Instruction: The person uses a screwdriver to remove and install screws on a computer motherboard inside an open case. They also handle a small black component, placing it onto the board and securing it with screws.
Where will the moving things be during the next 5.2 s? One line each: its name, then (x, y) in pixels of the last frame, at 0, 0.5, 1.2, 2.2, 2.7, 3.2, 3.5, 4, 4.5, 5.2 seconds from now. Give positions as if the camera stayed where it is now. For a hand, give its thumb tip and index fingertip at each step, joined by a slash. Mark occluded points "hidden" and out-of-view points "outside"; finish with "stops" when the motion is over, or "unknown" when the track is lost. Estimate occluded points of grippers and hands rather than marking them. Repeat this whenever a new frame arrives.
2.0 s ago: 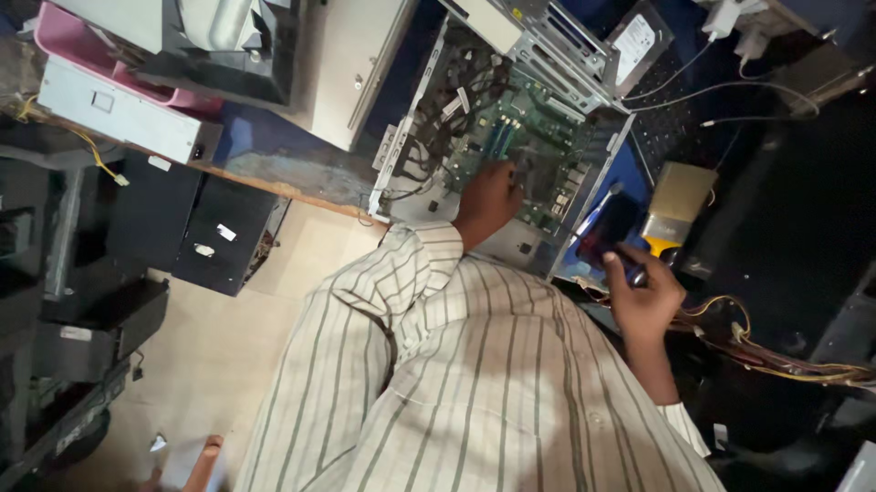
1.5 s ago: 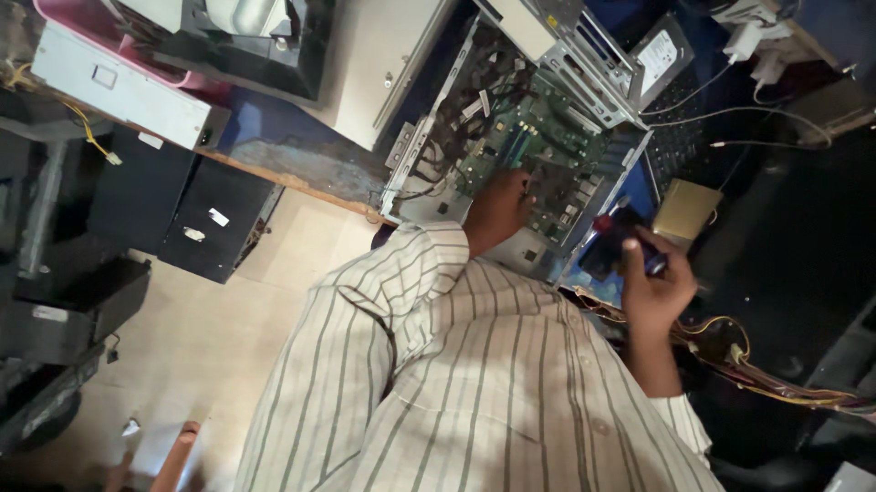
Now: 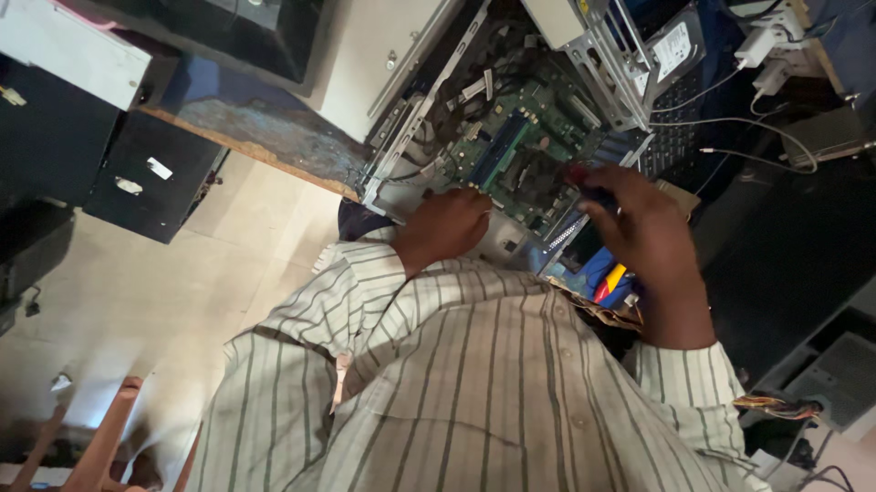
screwdriver with blue and red handle: (593, 190) (589, 165) (618, 170) (626, 160) (630, 165) (640, 163) (621, 163) (625, 148) (605, 146) (613, 170)
left hand: (484, 217)/(481, 213) (550, 203)/(553, 154) (602, 180)/(619, 145) (627, 178)/(631, 146) (632, 181)/(634, 161) (636, 182)/(639, 157) (628, 170)/(629, 149) (620, 170)/(627, 131) (625, 163)/(621, 123) (618, 177)/(624, 142)
right hand: (581, 208)/(591, 179) (610, 151)/(638, 191) (623, 178)/(638, 156) (629, 166)/(662, 166) (615, 171)/(632, 143) (653, 143)/(670, 178) (613, 151)/(631, 167) (628, 146)/(649, 144) (609, 163)/(606, 139) (587, 178)/(612, 153)

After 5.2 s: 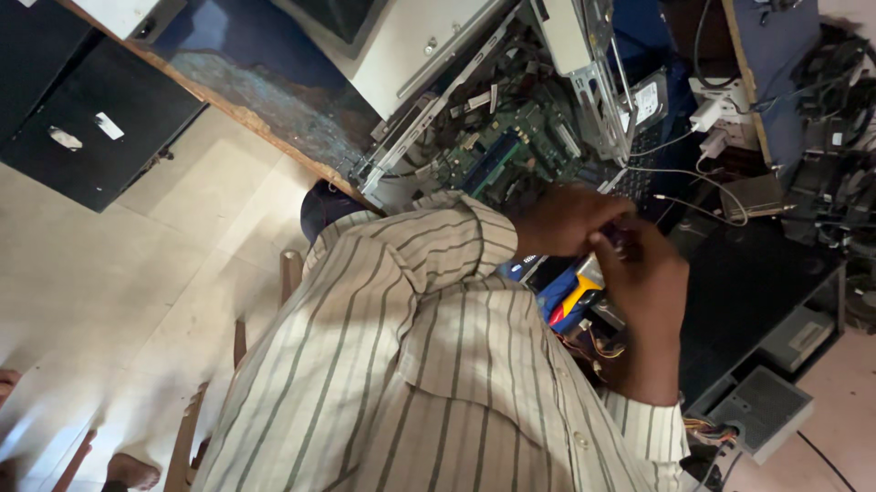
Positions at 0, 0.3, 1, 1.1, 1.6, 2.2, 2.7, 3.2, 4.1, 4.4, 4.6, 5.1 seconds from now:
screwdriver with blue and red handle: (615, 236) (612, 253) (573, 280) (572, 280) (572, 281) (596, 203) (579, 200) (564, 194) (578, 195) (589, 197) stops
left hand: (612, 243)/(627, 215) (610, 261)/(634, 226) (559, 275)/(578, 259) (558, 272)/(579, 259) (558, 277)/(582, 262) (563, 209)/(587, 186) (562, 220)/(593, 194) (540, 210)/(560, 186) (563, 218)/(573, 187) (567, 215)/(613, 174) (565, 222)/(604, 191) (575, 219)/(621, 192)
right hand: (596, 237)/(622, 223) (595, 251)/(619, 230) (562, 278)/(586, 265) (563, 277)/(586, 265) (562, 278)/(585, 270) (592, 215)/(614, 185) (558, 203)/(583, 202) (577, 225)/(594, 190) (587, 192)/(604, 214) (593, 221)/(617, 183) (584, 203)/(608, 192) (593, 210)/(616, 192)

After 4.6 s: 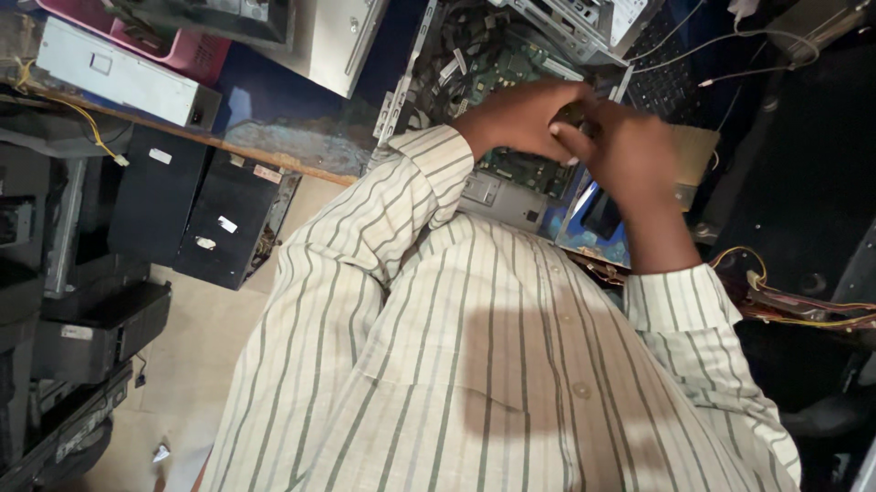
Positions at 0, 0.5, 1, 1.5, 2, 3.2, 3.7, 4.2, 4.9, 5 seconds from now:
screwdriver with blue and red handle: (569, 122) (561, 121) (566, 122) (558, 120) (563, 149) (557, 227) (552, 225) (548, 224) (561, 187) (559, 186)
left hand: (565, 162)/(588, 112) (568, 153)/(597, 103) (568, 154)/(602, 89) (542, 134)/(583, 88) (462, 96)/(469, 81) (509, 178)/(514, 180) (510, 174)/(513, 177) (512, 176)/(513, 181) (513, 180)/(515, 185) (508, 180)/(513, 188)
right hand: (555, 133)/(578, 110) (567, 135)/(581, 106) (573, 129)/(593, 113) (565, 137)/(567, 103) (575, 137)/(589, 138) (554, 242)/(574, 226) (545, 242)/(568, 220) (544, 246)/(562, 225) (549, 189)/(581, 196) (550, 185)/(584, 197)

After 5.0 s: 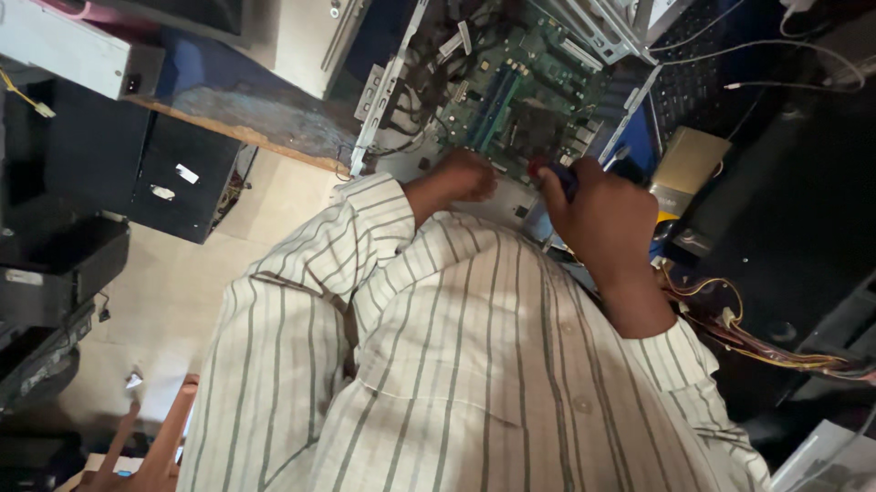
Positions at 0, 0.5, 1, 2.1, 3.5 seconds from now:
screwdriver with blue and red handle: (553, 175) (568, 178) (567, 157) (554, 150) (549, 144)
left hand: (501, 160)/(506, 169) (548, 198)/(553, 170) (554, 170)/(558, 150) (543, 156)/(583, 137) (566, 156)/(566, 143)
right hand: (544, 173)/(579, 188) (551, 165)/(580, 177) (582, 180)/(575, 152) (557, 180)/(553, 139) (542, 127)/(588, 152)

